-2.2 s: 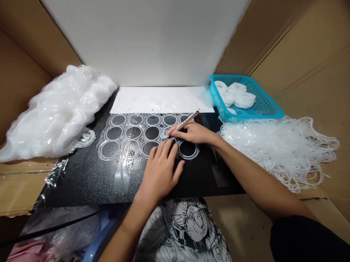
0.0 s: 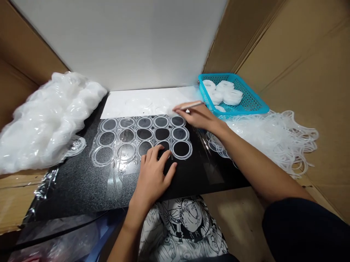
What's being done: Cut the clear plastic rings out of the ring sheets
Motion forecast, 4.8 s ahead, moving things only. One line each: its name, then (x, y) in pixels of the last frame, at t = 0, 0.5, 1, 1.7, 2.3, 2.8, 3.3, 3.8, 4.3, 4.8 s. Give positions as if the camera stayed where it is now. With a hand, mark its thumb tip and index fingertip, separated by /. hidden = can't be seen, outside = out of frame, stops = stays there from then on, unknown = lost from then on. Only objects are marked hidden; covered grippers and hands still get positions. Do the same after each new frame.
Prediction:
slim white craft knife: (188, 106) (199, 124) (199, 125) (201, 126) (200, 128) (198, 138) (190, 91) (193, 112) (194, 113) (192, 128)
bunch of clear plastic film discs: (173, 111) (178, 134) (178, 133) (179, 134) (178, 134) (178, 133) (182, 87) (176, 120) stops
left hand: (172, 163)/(171, 154) (196, 161)/(191, 149) (195, 162)/(190, 149) (195, 162)/(189, 148) (195, 162)/(190, 148) (196, 162)/(190, 148) (195, 163)/(191, 149) (194, 149)/(191, 138) (191, 146)/(187, 135) (192, 145)/(185, 133)
right hand: (176, 112)/(171, 113) (185, 136)/(181, 137) (185, 137)/(180, 138) (186, 138)/(181, 139) (185, 138)/(181, 140) (184, 138)/(177, 139) (181, 94)/(175, 96) (180, 122)/(177, 124) (181, 121)/(178, 124) (182, 125)/(174, 126)

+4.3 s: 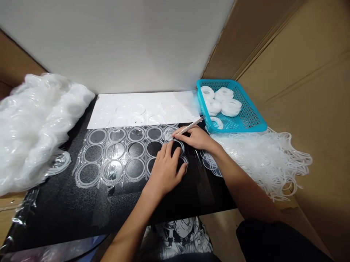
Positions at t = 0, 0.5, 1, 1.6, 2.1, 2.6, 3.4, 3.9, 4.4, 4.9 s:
slim white craft knife: (189, 127) (186, 143) (182, 112) (167, 126) (167, 126) (168, 128) (147, 116) (145, 126) stops
bunch of clear plastic film discs: (170, 133) (169, 133) (171, 108) (150, 134) (151, 135) (151, 136) (134, 120) (130, 136) stops
left hand: (184, 163)/(181, 150) (186, 161)/(179, 147) (185, 163)/(180, 149) (149, 176)/(143, 157) (164, 158)/(162, 148) (163, 157)/(162, 147) (156, 159)/(157, 150) (142, 157)/(141, 148) (136, 150)/(138, 145) (136, 153)/(138, 145)
right hand: (175, 136)/(171, 137) (176, 139)/(167, 139) (174, 103)/(166, 101) (154, 136)/(151, 138) (155, 137)/(153, 139) (154, 137)/(152, 139) (136, 119)/(134, 123) (132, 138)/(132, 141) stops

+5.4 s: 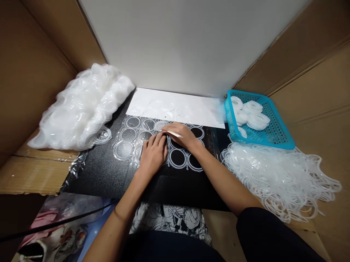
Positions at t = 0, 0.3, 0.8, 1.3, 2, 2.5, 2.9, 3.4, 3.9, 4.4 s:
slim white craft knife: (173, 134) (170, 116) (164, 110) (159, 116) (158, 124) (159, 117) (159, 120) (152, 132) (155, 92) (142, 108)
bunch of clear plastic film discs: (161, 126) (164, 112) (149, 112) (145, 124) (144, 125) (142, 123) (143, 125) (144, 123) (147, 86) (126, 118)
left hand: (166, 146)/(168, 136) (166, 147)/(168, 138) (160, 147)/(162, 140) (153, 144)/(151, 134) (153, 144)/(151, 132) (152, 145)/(151, 135) (152, 145)/(152, 134) (152, 144)/(151, 134) (151, 144)/(151, 136) (134, 139)/(135, 132)
right hand: (164, 132)/(160, 133) (167, 115)/(163, 115) (153, 113)/(150, 116) (147, 125)/(146, 128) (146, 128)/(144, 132) (145, 125)/(145, 128) (146, 127)/(145, 130) (147, 127)/(143, 127) (148, 92)/(146, 96) (129, 117)/(130, 120)

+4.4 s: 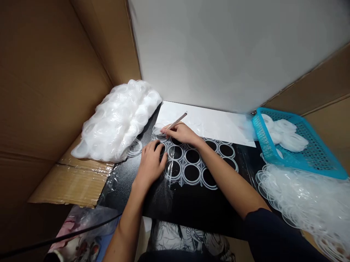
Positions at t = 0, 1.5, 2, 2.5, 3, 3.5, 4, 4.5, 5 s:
slim white craft knife: (176, 122) (169, 143) (175, 132) (175, 135) (175, 133) (172, 138) (169, 110) (323, 135) outside
bunch of clear plastic film discs: (159, 131) (157, 133) (157, 136) (157, 136) (157, 135) (157, 136) (163, 108) (250, 131) (343, 202)
left hand: (165, 153)/(166, 146) (164, 153)/(165, 144) (163, 154)/(165, 145) (163, 153)/(165, 144) (163, 153)/(165, 145) (163, 153)/(165, 144) (163, 153)/(165, 146) (163, 145)/(163, 141) (187, 112)/(176, 113)
right hand: (162, 131)/(161, 134) (162, 137)/(157, 138) (161, 137)/(159, 140) (161, 139)/(159, 141) (161, 138)/(159, 141) (161, 140)/(156, 143) (165, 108)/(162, 111) (272, 128)/(260, 131) outside

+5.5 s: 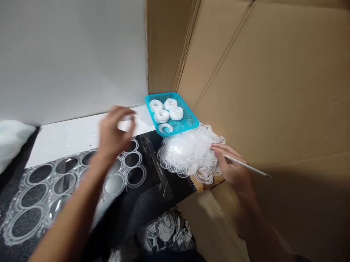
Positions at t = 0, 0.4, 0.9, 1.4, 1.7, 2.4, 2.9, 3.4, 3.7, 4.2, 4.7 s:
slim white craft knife: (242, 164) (265, 184) (220, 189) (139, 204) (139, 196) (135, 177) (109, 84) (147, 148) (170, 239) (166, 181) (129, 155)
clear plastic ring sheet: (82, 183) (82, 183) (82, 183) (86, 181) (79, 186) (53, 177) (33, 117) (31, 167) (86, 211) (86, 223) (104, 194)
left hand: (135, 120)/(139, 118) (203, 160)/(201, 141) (145, 167)/(145, 149) (23, 238)/(31, 235) (15, 227)/(22, 229) outside outside outside outside (81, 228)/(89, 213) (98, 152)/(95, 151)
right hand: (216, 151)/(209, 149) (231, 165)/(223, 160) (192, 174)/(185, 164) (134, 186)/(132, 188) (134, 179)/(127, 180) (133, 161)/(122, 160) (104, 74)/(91, 66) (127, 125)/(120, 126) (161, 205)/(150, 214) (144, 186)/(136, 183) (121, 152)/(121, 151)

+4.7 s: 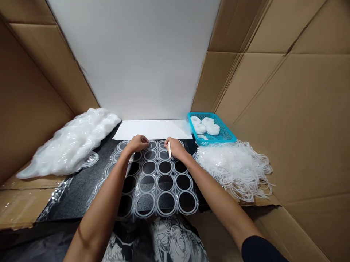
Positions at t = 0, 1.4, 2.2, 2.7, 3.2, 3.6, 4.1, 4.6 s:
slim white craft knife: (170, 150) (268, 170) (192, 147) (192, 150) (189, 162) (187, 132) (188, 140) (189, 141)
clear plastic ring sheet: (148, 171) (148, 172) (148, 167) stops
left hand: (151, 141)/(149, 140) (205, 172)/(209, 164) (185, 175)/(186, 167) (186, 176)/(185, 167) (186, 175)/(184, 166) (185, 175)/(186, 167) (185, 164)/(182, 156) (185, 164)/(182, 156)
right hand: (164, 146)/(165, 144) (250, 152)/(246, 149) (183, 155)/(183, 156) (183, 155)/(181, 157) (183, 157)/(175, 154) (180, 130)/(175, 130) (179, 144)/(176, 146) (179, 144)/(177, 146)

